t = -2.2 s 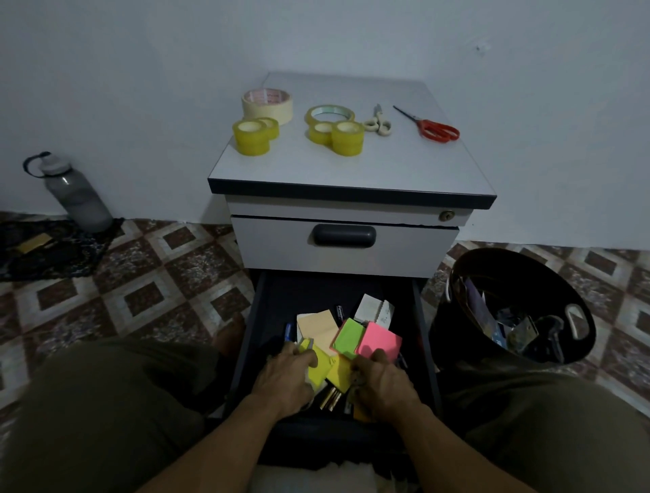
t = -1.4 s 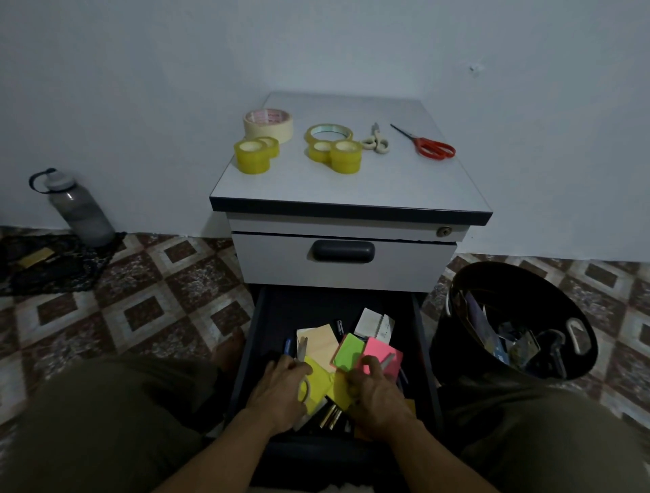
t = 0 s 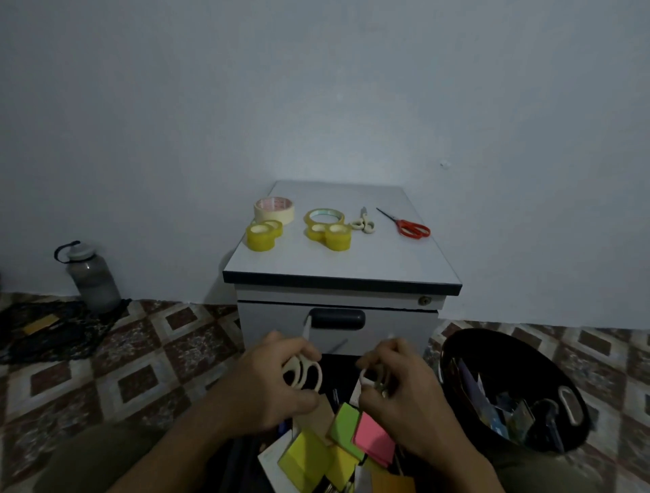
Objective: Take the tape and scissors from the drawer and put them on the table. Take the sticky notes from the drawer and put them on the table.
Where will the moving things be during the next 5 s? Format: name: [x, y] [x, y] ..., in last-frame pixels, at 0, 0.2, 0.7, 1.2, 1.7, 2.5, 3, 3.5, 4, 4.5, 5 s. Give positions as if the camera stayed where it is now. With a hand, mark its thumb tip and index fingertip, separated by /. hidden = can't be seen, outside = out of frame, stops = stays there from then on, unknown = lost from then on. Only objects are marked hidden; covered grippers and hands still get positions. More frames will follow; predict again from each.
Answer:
small white-handled scissors: [303, 364] [312, 303] [357, 198] hidden hidden [365, 222] stops
small white-handled scissors: [376, 374] [410, 312] [428, 214] [410, 222] [404, 222] stops
pink-topped sticky note stack: [374, 438] [374, 438] [374, 438] [374, 438] [374, 438] [374, 438] [374, 438] [368, 428] [353, 432] [345, 426] [356, 435]
lime-yellow sticky note pad: [306, 459] [306, 459] [306, 459] [306, 459] [306, 459] [306, 459] [306, 459] [309, 448] [309, 424] [307, 413] [313, 411]
left hand: [321, 397]/[320, 357] [334, 338]/[331, 300] [368, 214]/[365, 195] [377, 231]/[375, 219] [383, 227]/[379, 208] [338, 224]/[337, 213] [309, 378]/[310, 362] [304, 466]/[303, 420] [298, 460]/[306, 416] [290, 449]/[300, 413] [302, 417]/[313, 398]
right hand: [361, 391]/[358, 373] [394, 329]/[390, 312] [411, 224]/[406, 217] [403, 229]/[397, 226] [398, 227]/[391, 220] [414, 232]/[406, 215] [373, 374]/[366, 354] [356, 445]/[363, 407] [344, 449]/[357, 407] [338, 450]/[351, 395] [361, 448]/[358, 407]

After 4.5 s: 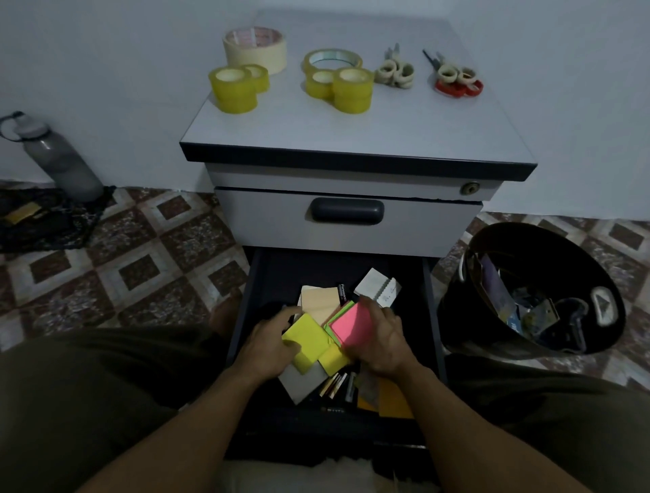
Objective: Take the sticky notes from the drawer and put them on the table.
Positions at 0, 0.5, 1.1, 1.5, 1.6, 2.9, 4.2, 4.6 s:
cream sticky note stack: [320, 302] [324, 306] [308, 301] [304, 317] [304, 316] [323, 331] [315, 321] [311, 317]
pink-topped sticky note stack: [352, 325] [364, 334] [372, 331] [372, 333] [372, 334] [380, 327] [374, 332] [376, 326]
lime-yellow sticky note pad: [307, 341] [309, 374] stops
left hand: [294, 344]/[304, 311] [305, 315]/[317, 296] [284, 303]/[299, 292] [292, 325]/[298, 309] [290, 322]/[298, 305] [303, 337]/[322, 328] [301, 319]/[313, 306] [295, 320]/[309, 299]
right hand: [344, 347]/[360, 294] [369, 346]/[367, 306] [379, 336]/[381, 305] [381, 338]/[384, 306] [382, 338]/[384, 307] [396, 333]/[393, 303] [389, 335]/[387, 305] [395, 329]/[392, 298]

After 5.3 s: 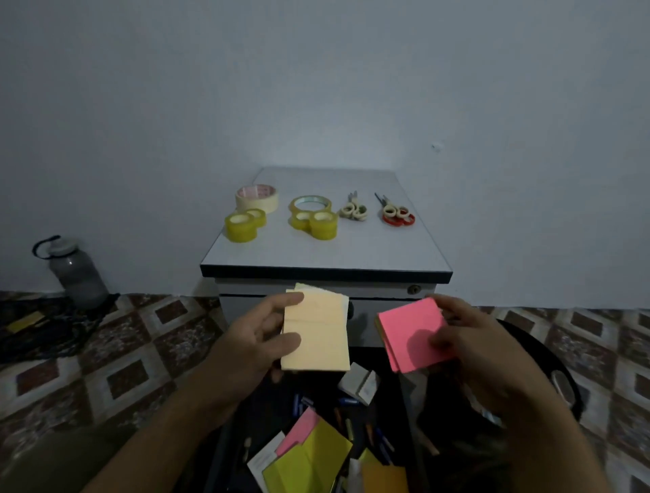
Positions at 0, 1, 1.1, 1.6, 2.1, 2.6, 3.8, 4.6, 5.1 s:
cream sticky note stack: [316, 329] [357, 246] [360, 246] [362, 242] stops
pink-topped sticky note stack: [414, 334] [424, 243] [420, 242] [413, 240] stops
lime-yellow sticky note pad: [291, 473] [291, 473] [291, 473] [291, 473] [291, 473] [291, 473] [294, 477] [303, 449] [308, 440]
orange sticky note pad: [384, 478] [384, 478] [384, 478] [384, 478] [384, 478] [384, 478] [370, 486] [340, 455] [331, 456]
left hand: [299, 338]/[302, 299] [355, 264]/[347, 230] [355, 262]/[346, 231] [358, 253]/[345, 235] [359, 253]/[347, 237] [316, 307]/[317, 292] [284, 479]/[305, 436] [294, 450]/[296, 410] [311, 452]/[314, 415]
right hand: [433, 337]/[417, 301] [427, 262]/[436, 226] [423, 258]/[434, 226] [414, 254]/[425, 219] [421, 253]/[426, 221] [450, 296]/[454, 280] [374, 474]/[354, 441] [347, 444]/[349, 413] [344, 458]/[344, 423]

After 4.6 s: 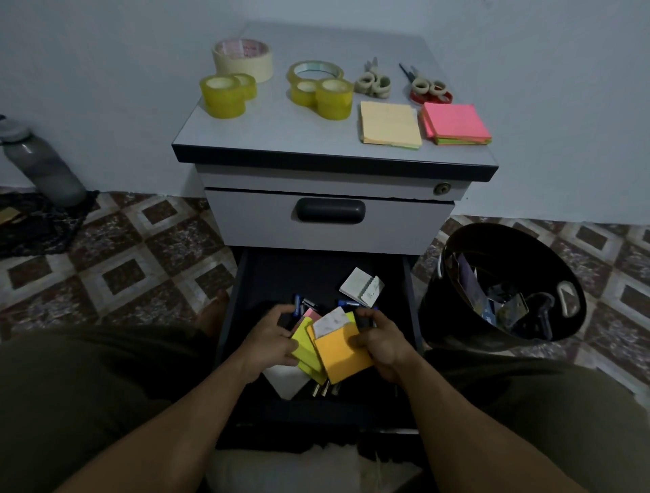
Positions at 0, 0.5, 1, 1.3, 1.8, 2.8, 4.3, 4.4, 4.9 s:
orange sticky note pad: [343, 353] [334, 354] [331, 354] [329, 353] [329, 356] [326, 328] [308, 316] [303, 317] [298, 305]
white note pad: [362, 288] [362, 288] [362, 288] [362, 288] [362, 288] [362, 288] [344, 304] [334, 321] [323, 317]
left hand: [297, 347]/[298, 311] [315, 349]/[317, 316] [321, 344]/[319, 316] [316, 330]/[318, 315] [312, 327]/[311, 313] [319, 328]/[313, 302] [301, 316]/[296, 293] [302, 318]/[300, 294] [310, 322]/[303, 293]
right hand: [350, 343]/[352, 315] [346, 354]/[347, 324] [336, 358]/[341, 315] [333, 354]/[336, 323] [337, 339]/[343, 327] [346, 339]/[347, 314] [361, 307]/[363, 297] [349, 315]/[346, 308] [346, 315]/[351, 292]

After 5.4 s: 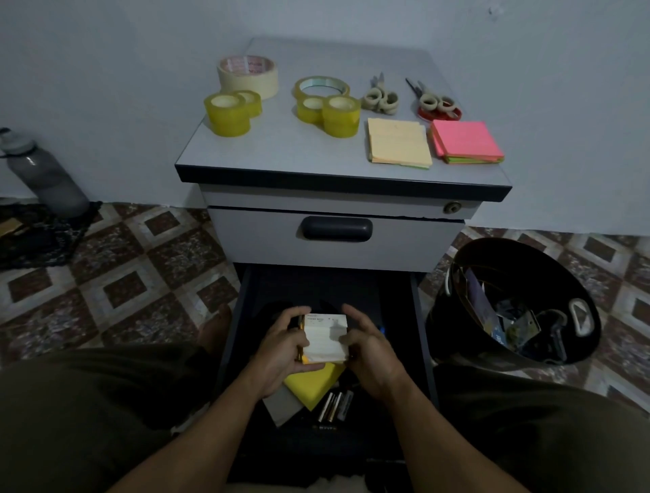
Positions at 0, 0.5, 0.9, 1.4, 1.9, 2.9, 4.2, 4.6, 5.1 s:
orange sticky note pad: [304, 354] [332, 372] hidden hidden hidden hidden hidden hidden [330, 327]
white note pad: [325, 338] [349, 350] [339, 358] [342, 353] [344, 354] [338, 340] [344, 345] [350, 335] [355, 323]
yellow-topped sticky note stack: [312, 384] [308, 375] [313, 386] [292, 381] [305, 377] [310, 369] [300, 353] [304, 340] [301, 327]
left hand: [309, 343]/[316, 311] [292, 352]/[305, 339] [302, 374]/[314, 348] [273, 382]/[279, 345] [287, 375]/[285, 339] [297, 373]/[302, 325] [287, 353]/[289, 318] [296, 342]/[305, 327] [293, 332]/[301, 304]
right hand: [341, 342]/[339, 310] [360, 355]/[354, 334] [353, 363]/[347, 339] [356, 359]/[350, 335] [356, 360]/[350, 336] [352, 355]/[346, 327] [358, 348]/[346, 323] [363, 343]/[355, 317] [372, 329]/[356, 300]

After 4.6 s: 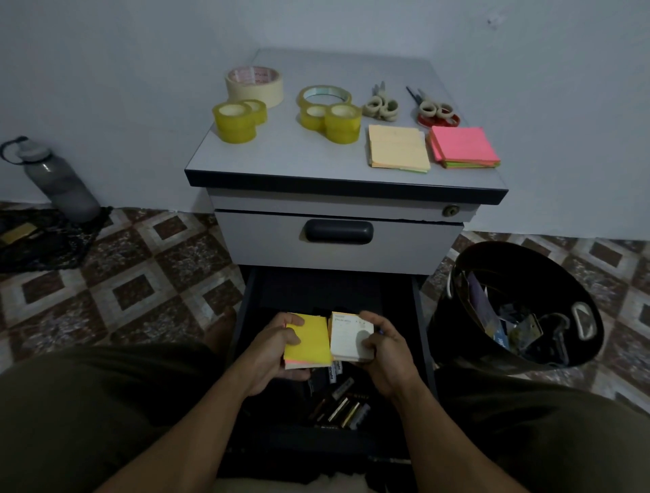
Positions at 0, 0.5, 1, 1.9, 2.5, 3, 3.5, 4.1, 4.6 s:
orange sticky note pad: hidden [331, 328] [382, 289] [449, 151] [450, 158] [446, 156] [447, 152] [460, 151] [460, 151]
white note pad: [351, 336] [356, 323] [417, 272] [471, 126] [468, 135] stops
yellow-topped sticky note stack: [307, 341] [303, 325] [335, 277] [397, 141] [393, 147] [397, 143] stops
left hand: [299, 342]/[308, 328] [296, 332]/[303, 305] [333, 291]/[336, 249] [399, 129]/[404, 106] [393, 136]/[382, 108] [397, 169]/[387, 118] [401, 163]/[388, 115] [285, 275]/[286, 272] [293, 368]/[294, 313]
right hand: [364, 345]/[357, 318] [373, 330]/[357, 301] [450, 281]/[419, 240] [500, 130]/[477, 103] [492, 130]/[473, 116] [471, 165]/[469, 120] [468, 157]/[478, 115] [405, 252]/[398, 241] [361, 352]/[370, 326]

